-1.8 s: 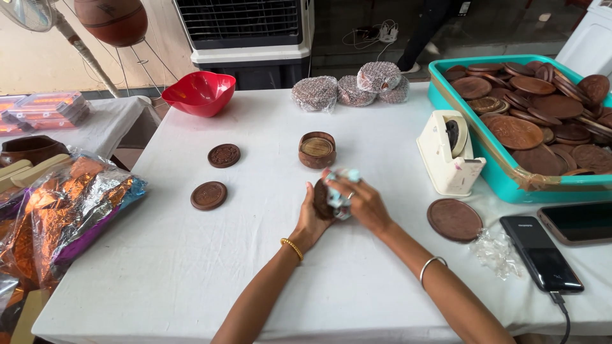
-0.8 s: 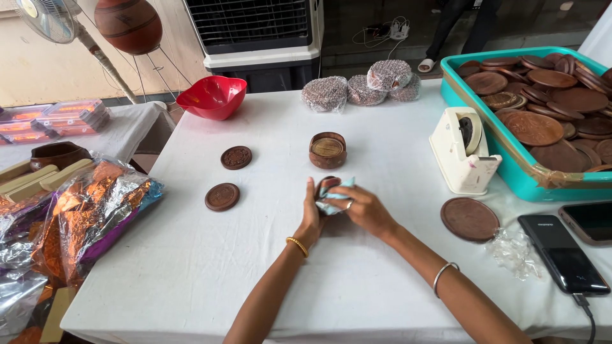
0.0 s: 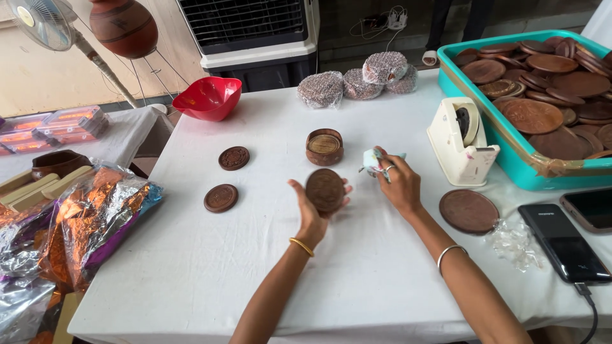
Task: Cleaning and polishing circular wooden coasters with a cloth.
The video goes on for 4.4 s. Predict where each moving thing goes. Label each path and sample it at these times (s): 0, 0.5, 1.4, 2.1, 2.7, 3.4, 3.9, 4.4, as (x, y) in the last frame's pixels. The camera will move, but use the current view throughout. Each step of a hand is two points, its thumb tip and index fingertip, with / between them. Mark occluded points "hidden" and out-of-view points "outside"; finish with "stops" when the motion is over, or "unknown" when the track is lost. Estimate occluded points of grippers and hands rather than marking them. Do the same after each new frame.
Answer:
light blue floral cloth: (376, 161) (376, 169) (377, 170) (378, 170) (375, 169) (387, 163) (401, 157) (370, 193)
carved round wooden coaster: (325, 190) (305, 152) (328, 143) stops
dark carved round wooden coaster: (233, 159) (233, 159) (233, 159) (233, 159) (233, 159) (260, 166) (298, 177) (290, 192)
left hand: (288, 182)/(331, 175) (286, 143)/(298, 146) (306, 138)/(307, 140) (307, 139)/(309, 142) (250, 173)/(218, 161) (276, 175)/(255, 165) (334, 179)/(322, 167) (352, 184)/(349, 176)
right hand: (378, 173)/(380, 159) (376, 180)/(376, 166) (377, 182)/(377, 166) (377, 181)/(378, 168) (373, 182)/(374, 168) (371, 177)/(387, 161) (423, 140)/(413, 138) (385, 160)/(386, 156)

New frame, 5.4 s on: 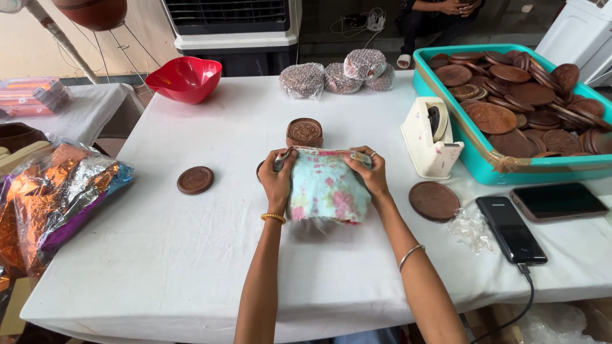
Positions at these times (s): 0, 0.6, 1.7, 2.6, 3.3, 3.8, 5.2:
light blue floral cloth: (326, 186) (312, 189) (334, 211) (325, 229) (320, 209) (336, 192) (327, 192)
left hand: (293, 150)/(289, 150) (240, 150)/(239, 153) (278, 158)/(282, 154) (320, 173)/(323, 167) (311, 163)/(310, 149) (330, 197)/(334, 188) (310, 167)/(307, 164)
right hand: (346, 158)/(349, 153) (349, 176)/(349, 173) (344, 171)/(340, 169) (327, 174)/(323, 159) (332, 165)/(337, 162) (347, 162)/(352, 158) (346, 153)/(349, 159)

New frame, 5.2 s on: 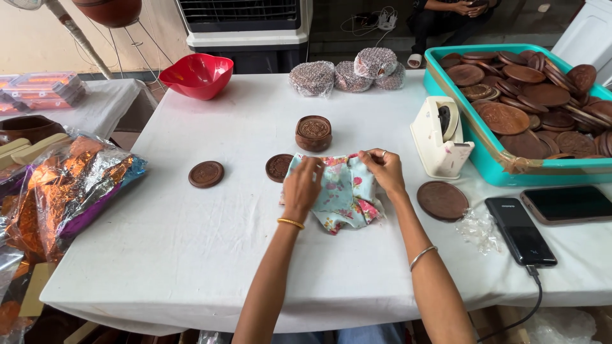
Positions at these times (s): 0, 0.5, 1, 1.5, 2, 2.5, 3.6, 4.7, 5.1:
light blue floral cloth: (339, 192) (324, 196) (335, 177) (342, 181) (340, 197) (353, 198) (356, 201) (347, 196) (351, 208)
left hand: (322, 166)/(320, 164) (343, 175)/(328, 159) (289, 152)/(288, 149) (254, 166)/(253, 165) (287, 198)/(266, 192) (257, 200)/(248, 192) (275, 176)/(268, 173) (278, 164)/(276, 162) (290, 171)/(284, 170)
right hand: (359, 154)/(361, 160) (349, 167)/(345, 163) (391, 141)/(390, 144) (429, 134)/(439, 138) (390, 181)/(410, 187) (425, 188)/(445, 184) (417, 174)/(428, 172) (450, 154)/(452, 138) (405, 162)/(414, 153)

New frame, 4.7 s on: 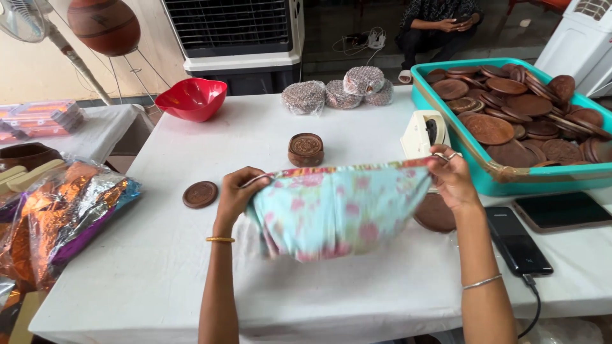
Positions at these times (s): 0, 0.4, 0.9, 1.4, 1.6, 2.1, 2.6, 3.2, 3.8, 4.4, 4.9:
light blue floral cloth: (337, 208) (342, 220) (336, 236) (339, 204) (337, 205) (325, 196) (328, 218) (351, 263) (357, 270) (373, 233) (371, 231)
left hand: (269, 180)/(268, 178) (281, 186)/(276, 185) (297, 196)/(302, 192) (257, 188)/(259, 185) (257, 189)/(258, 185) (240, 183)/(242, 180) (256, 190)/(256, 179) (332, 209)/(334, 193) (334, 216)/(331, 199) (367, 245)/(361, 206) (356, 245)/(346, 230)
right hand: (431, 165)/(433, 150) (392, 174)/(400, 165) (369, 192)/(366, 182) (406, 170)/(407, 167) (410, 167)/(412, 166) (402, 163)/(407, 153) (392, 169)/(388, 168) (342, 207)/(341, 202) (340, 213)/(333, 209) (370, 178)/(377, 176) (374, 172)/(381, 170)

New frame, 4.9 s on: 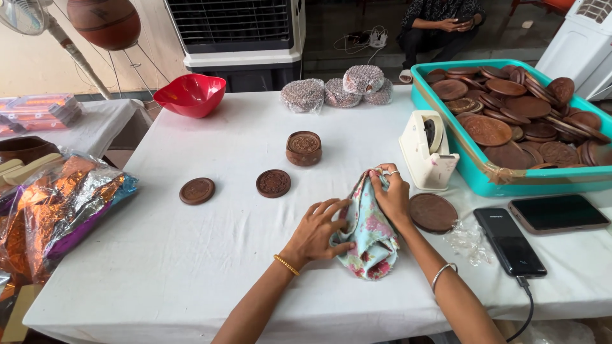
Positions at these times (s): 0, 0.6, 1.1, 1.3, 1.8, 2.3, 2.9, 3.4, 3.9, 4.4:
light blue floral cloth: (367, 232) (344, 221) (331, 218) (330, 216) (343, 209) (316, 189) (320, 226) (307, 230) (343, 217) (307, 234)
left hand: (352, 247)/(342, 231) (304, 201)/(299, 189) (291, 181)/(288, 174) (294, 181)/(291, 171) (317, 183)/(306, 181) (176, 144)/(177, 133) (270, 207)/(261, 184) (316, 201)/(315, 202) (242, 208)/(228, 192) (251, 237)/(243, 216)
right hand: (371, 172)/(378, 170) (368, 173)/(372, 172) (359, 180)/(360, 176) (353, 183)/(362, 170) (383, 151)/(379, 172) (430, 197)/(431, 198) (402, 200)/(418, 196) (370, 204)/(375, 195) (460, 167)/(468, 163) (311, 219)/(307, 210)

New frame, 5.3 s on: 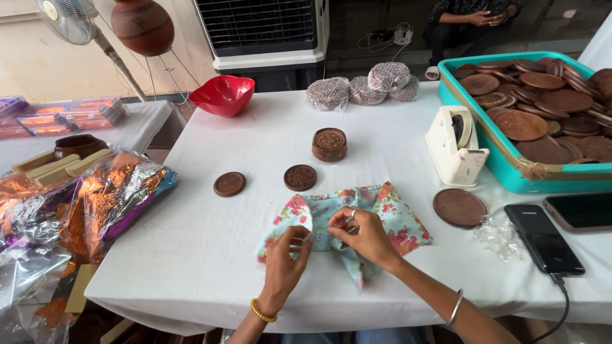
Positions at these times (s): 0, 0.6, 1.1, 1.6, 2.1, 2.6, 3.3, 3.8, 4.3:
light blue floral cloth: (342, 225) (351, 236) (346, 240) (332, 222) (337, 213) (335, 209) (352, 224) (351, 222) (364, 224)
left hand: (312, 238)/(308, 235) (313, 243)/(316, 238) (287, 246)/(293, 241) (234, 196)/(235, 191) (254, 187)/(253, 185) (262, 188)/(259, 184) (342, 190)/(342, 187) (350, 180)/(345, 181) (336, 202)/(348, 198)
right hand: (329, 231)/(332, 226) (347, 209)/(342, 210) (377, 206)/(387, 211) (426, 176)/(435, 184) (411, 179)/(428, 183) (399, 177)/(412, 169) (355, 188)/(356, 184) (357, 194)/(358, 180) (378, 182)/(376, 168)

